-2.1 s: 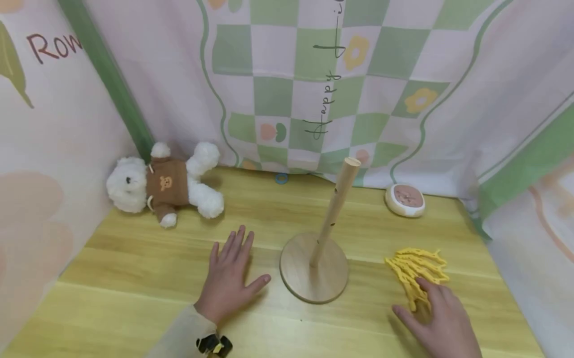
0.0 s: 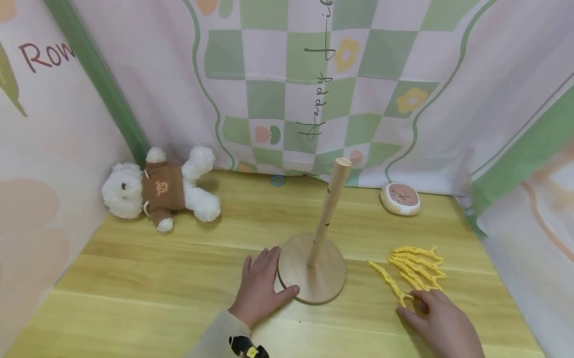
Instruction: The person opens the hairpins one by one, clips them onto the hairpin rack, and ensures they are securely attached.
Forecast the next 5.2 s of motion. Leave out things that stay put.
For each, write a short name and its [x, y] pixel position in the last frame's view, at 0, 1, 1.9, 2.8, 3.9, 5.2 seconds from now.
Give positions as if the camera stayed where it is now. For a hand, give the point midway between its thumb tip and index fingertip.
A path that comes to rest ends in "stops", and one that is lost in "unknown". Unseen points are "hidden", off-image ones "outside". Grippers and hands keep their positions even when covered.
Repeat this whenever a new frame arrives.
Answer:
yellow branch-shaped hairpin: [391, 283] [385, 280] [373, 281] [362, 278] [346, 276] [339, 271]
right hand: [414, 300] [413, 298] [402, 299] [390, 296] [373, 296] [364, 286]

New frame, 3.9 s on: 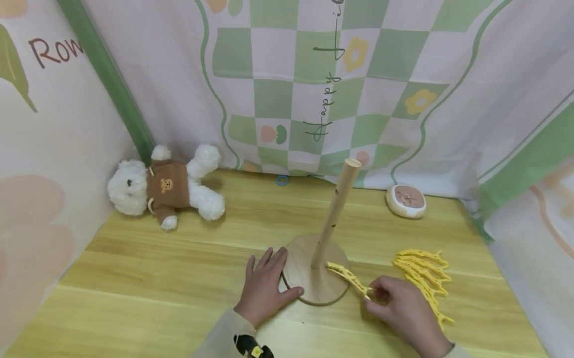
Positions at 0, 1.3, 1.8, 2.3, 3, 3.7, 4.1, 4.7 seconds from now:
yellow branch-shaped hairpin: [351, 277] [344, 273] [343, 270] [343, 273] [342, 272] stops
right hand: [378, 298] [369, 288] [367, 285] [369, 287] [368, 287] [363, 284] [362, 282] [365, 276]

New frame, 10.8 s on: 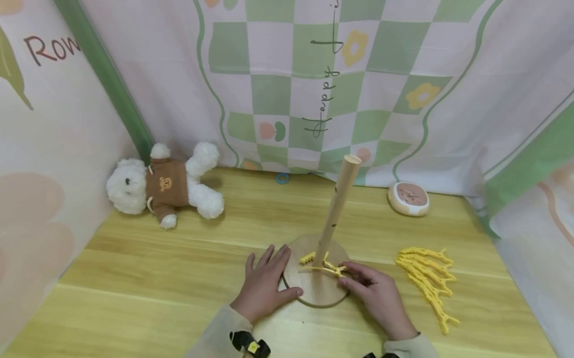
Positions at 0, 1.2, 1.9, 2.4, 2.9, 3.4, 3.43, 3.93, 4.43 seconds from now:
yellow branch-shaped hairpin: [430, 293] [430, 293] [430, 293] [430, 293] [430, 293] [430, 293] [430, 293] [433, 300] [429, 309]
right hand: [351, 272] [351, 272] [369, 278] [397, 289] [425, 304] [450, 308] [451, 308] [457, 317] [454, 308]

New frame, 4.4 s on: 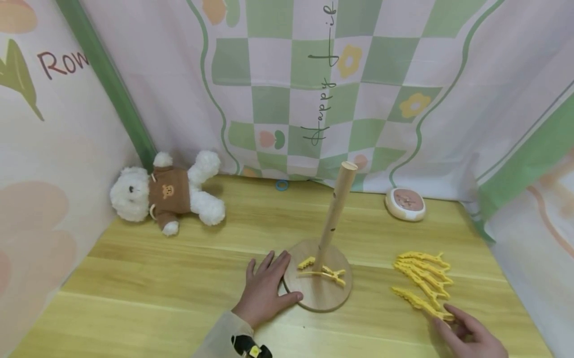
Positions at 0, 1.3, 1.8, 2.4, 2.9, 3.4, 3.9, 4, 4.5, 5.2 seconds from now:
yellow branch-shaped hairpin: [422, 304] [374, 283] [359, 277] [351, 274] [342, 273] [341, 270] [341, 269] [341, 268] [337, 268] [336, 267]
right hand: [451, 311] [400, 297] [384, 293] [375, 287] [364, 282] [362, 279] [361, 278] [360, 278] stops

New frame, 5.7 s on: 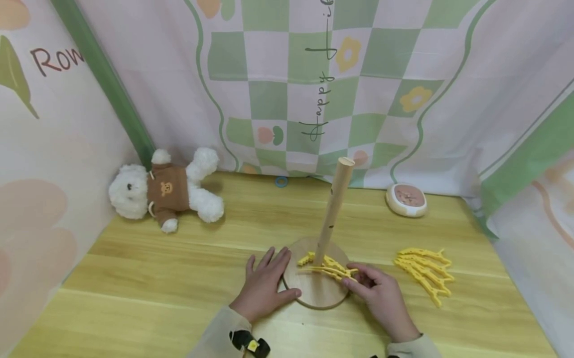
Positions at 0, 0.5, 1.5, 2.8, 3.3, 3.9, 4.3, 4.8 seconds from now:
right hand: [356, 274] [354, 275] [351, 273] [346, 272] stops

